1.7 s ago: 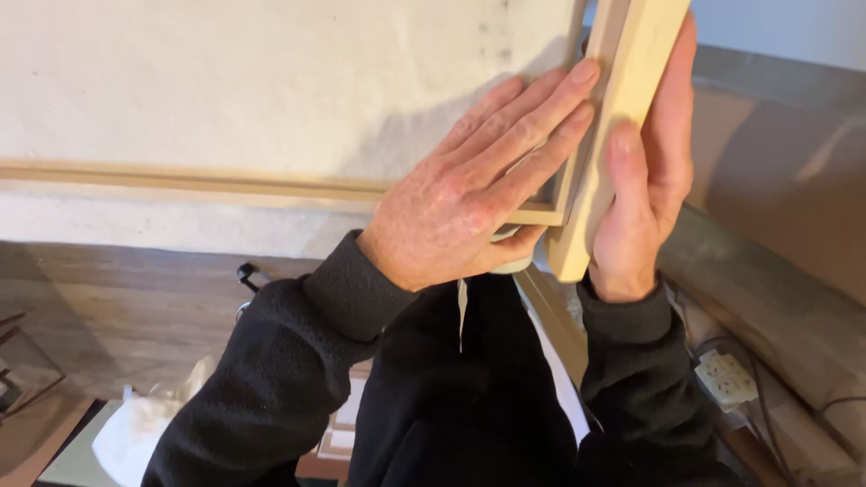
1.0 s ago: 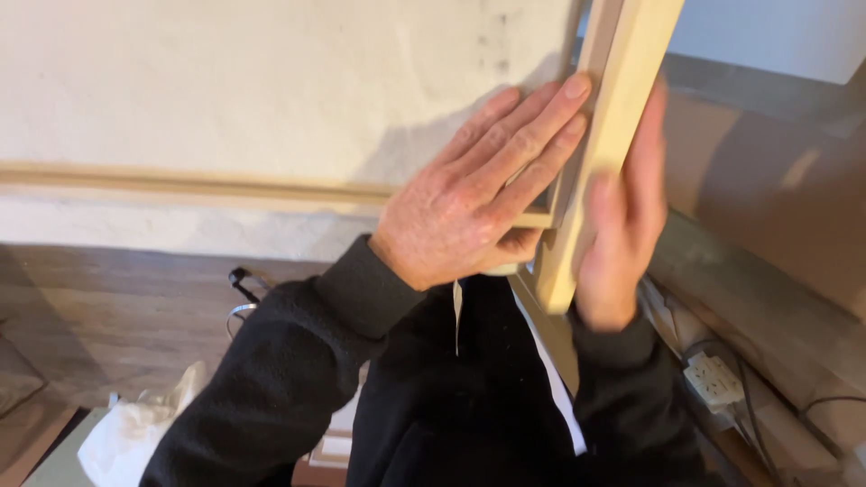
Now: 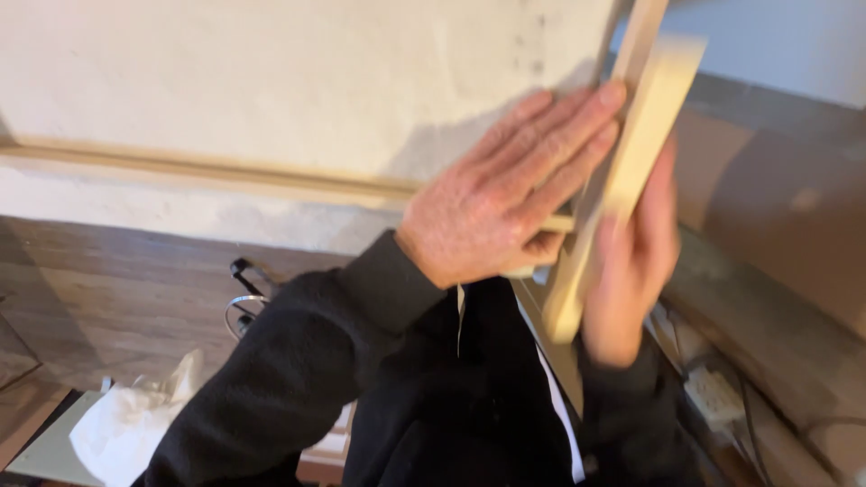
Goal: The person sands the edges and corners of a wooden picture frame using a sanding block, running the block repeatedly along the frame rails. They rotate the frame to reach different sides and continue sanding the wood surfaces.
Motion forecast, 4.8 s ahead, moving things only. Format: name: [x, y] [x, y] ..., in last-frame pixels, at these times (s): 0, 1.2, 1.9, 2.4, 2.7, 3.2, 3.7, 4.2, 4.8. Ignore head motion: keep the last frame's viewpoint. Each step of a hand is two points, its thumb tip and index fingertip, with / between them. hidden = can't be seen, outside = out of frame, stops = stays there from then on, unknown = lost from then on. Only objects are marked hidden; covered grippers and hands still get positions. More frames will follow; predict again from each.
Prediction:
wooden sanding block: [625, 183] [633, 121] [612, 117] [606, 88] [587, 103] [573, 160] [570, 245] [597, 92] [599, 220]
wooden picture frame: [277, 187] [265, 183] [390, 201] [433, 212] [432, 206] [428, 212] [428, 203] [400, 199] [264, 178]
left hand: [582, 239]/[602, 121] [573, 237]/[604, 119] [553, 238]/[592, 136] [554, 233]/[581, 133] [563, 236]/[574, 132] [557, 231]/[575, 129] [568, 227]/[580, 122] [561, 219]/[581, 114] [587, 210]/[606, 96]
right hand: [616, 201]/[663, 126] [637, 148]/[687, 69] [607, 168]/[639, 78] [582, 169]/[626, 103] [574, 196]/[608, 119] [569, 231]/[598, 168] [566, 274]/[584, 218] [595, 165]/[613, 88] [594, 229]/[644, 145]

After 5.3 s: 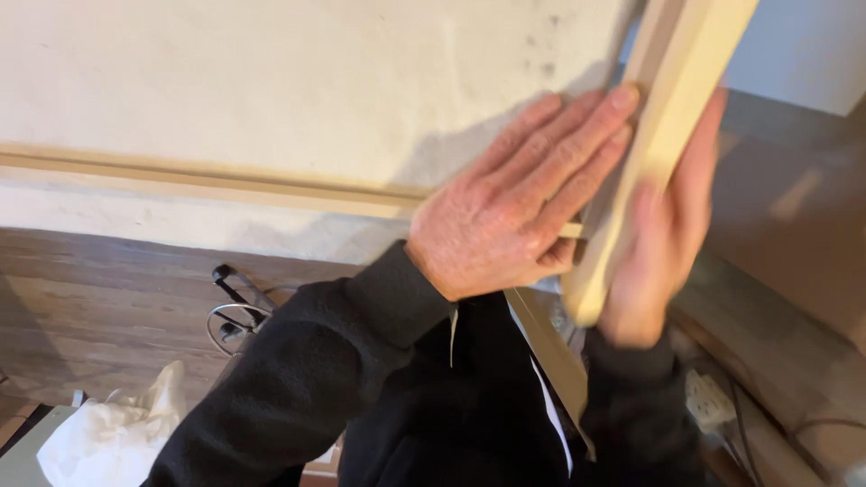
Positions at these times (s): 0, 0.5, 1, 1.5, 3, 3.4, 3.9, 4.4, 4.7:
wooden sanding block: [654, 142] [673, 115] [605, 256] [649, 167] [608, 265] [606, 279] [621, 254] [635, 177] [612, 247]
wooden picture frame: [277, 191] [289, 186] [271, 192] [282, 182] [280, 188] [282, 192] [284, 193] [299, 201] [276, 205]
left hand: [567, 226]/[621, 121] [566, 235]/[627, 120] [587, 231]/[624, 119] [575, 220]/[623, 123] [569, 211]/[580, 216] [559, 200]/[574, 214] [554, 206]/[564, 223] [561, 229]/[576, 228] [556, 213]/[565, 223]
right hand: [647, 179]/[700, 101] [674, 135]/[733, 52] [608, 275]/[650, 187] [638, 204]/[686, 134] [607, 289]/[642, 215] [603, 293]/[644, 209] [617, 280]/[652, 199] [627, 213]/[669, 141] [604, 246]/[654, 159]

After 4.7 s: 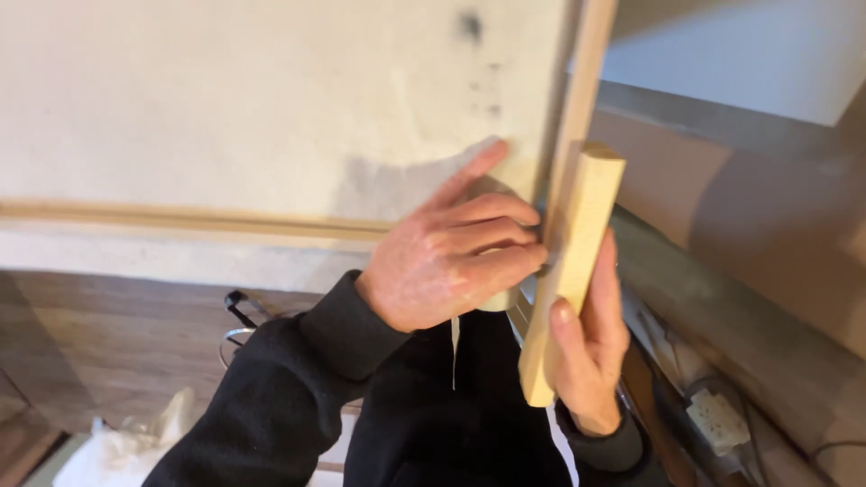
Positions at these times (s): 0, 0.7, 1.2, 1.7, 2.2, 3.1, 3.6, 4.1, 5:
wooden sanding block: [572, 268] [567, 256] [592, 170] [604, 148] [584, 185] [597, 342] [610, 363] [636, 367] [664, 319]
wooden picture frame: [257, 231] [239, 216] [246, 213] [248, 203] [302, 220] [326, 234] [275, 431] [282, 453] [421, 268]
left hand: [526, 234]/[533, 244] [521, 235]/[530, 245] [520, 235]/[533, 240] [518, 232]/[534, 241] [537, 259]/[543, 250] [530, 276]/[537, 247] outside/[518, 470] outside [563, 300]/[598, 190]
right hand: [563, 267]/[610, 183] [542, 262]/[609, 188] [558, 226]/[620, 154] [587, 181]/[658, 109] [573, 219]/[623, 151] [590, 367]/[620, 324] [605, 375]/[645, 326] [629, 395]/[691, 334] [663, 344]/[666, 310]

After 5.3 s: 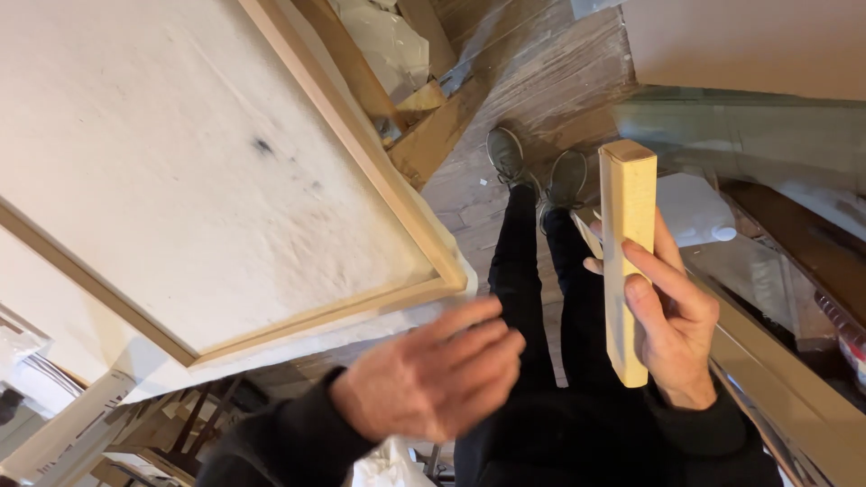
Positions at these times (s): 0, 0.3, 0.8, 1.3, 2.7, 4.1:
wooden sanding block: [628, 257] [531, 269] [455, 271] [419, 200] [451, 252] [427, 186]
wooden picture frame: [325, 319] [313, 331] [283, 343] [302, 327] [300, 331] [227, 358]
left hand: [487, 367]/[509, 356] [468, 314]/[404, 231] [459, 302]/[389, 228] [448, 294]/[392, 222] [445, 289]/[390, 220] [470, 295]/[383, 206]
right hand: [632, 281]/[625, 244] [548, 298]/[549, 239] [471, 300]/[463, 234] [452, 247]/[439, 185] [483, 300]/[463, 245] [416, 226]/[457, 108]

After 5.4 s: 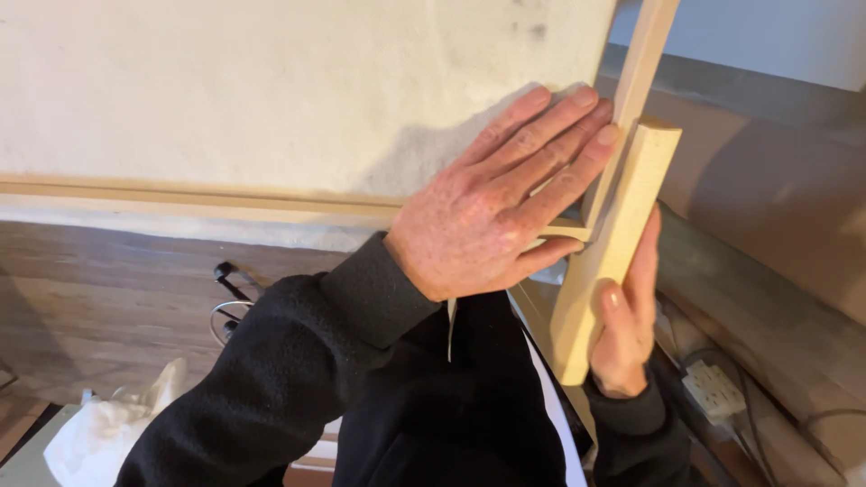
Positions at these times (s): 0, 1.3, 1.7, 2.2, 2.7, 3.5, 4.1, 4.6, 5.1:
wooden sanding block: [617, 246] [655, 126] [661, 123] [659, 126] [635, 213] [612, 331] [639, 330] [741, 404] hidden
wooden picture frame: [277, 206] [293, 193] [281, 189] [269, 186] [333, 198] [415, 212] [427, 425] hidden hidden
left hand: [577, 262]/[609, 131] [582, 244]/[612, 116] [585, 243]/[613, 110] [583, 238]/[610, 107] [592, 233]/[626, 108] [597, 256]/[612, 205] outside/[668, 448] unknown
right hand: [617, 270]/[663, 169] [647, 172]/[701, 91] [660, 174]/[718, 85] [663, 152]/[724, 58] [632, 250]/[665, 157] [615, 355]/[635, 304] [649, 351]/[668, 286] [754, 430]/[821, 346] unknown

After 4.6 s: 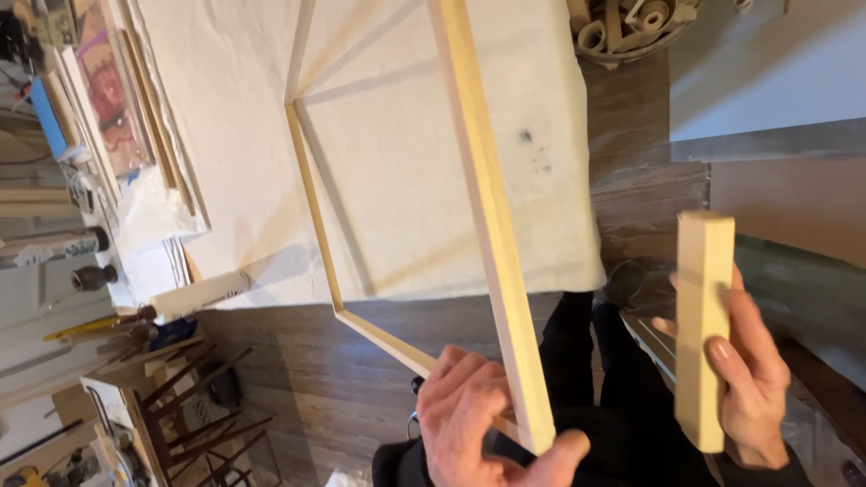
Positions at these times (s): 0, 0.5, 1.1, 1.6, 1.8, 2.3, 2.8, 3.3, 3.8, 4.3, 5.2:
wooden sanding block: [704, 327] [530, 357] [483, 414] [457, 388] [451, 340] [488, 318] [675, 259] [618, 195] [631, 214] [627, 234] [624, 207]
wooden picture frame: [413, 360] [403, 375] [383, 384] [359, 409] [350, 417] [377, 392] [470, 276] [478, 270] [445, 272] [432, 279] [455, 273]
left hand: [577, 421]/[523, 392] [553, 422]/[510, 411] [506, 441]/[478, 430] outside/[450, 468] outside [505, 473]/[472, 470] [619, 278]/[599, 262] [623, 287]/[582, 200] [617, 303]/[594, 190] [608, 287]/[592, 188] [604, 297]/[587, 200]
right hand: [717, 343]/[739, 279] [529, 461]/[473, 314] outside/[424, 377] outside/[398, 369] [438, 448]/[400, 310] [478, 403]/[450, 282] [672, 272]/[701, 214] [624, 216]/[640, 169] [626, 252]/[646, 201] [618, 262]/[645, 211] [612, 238]/[634, 193]

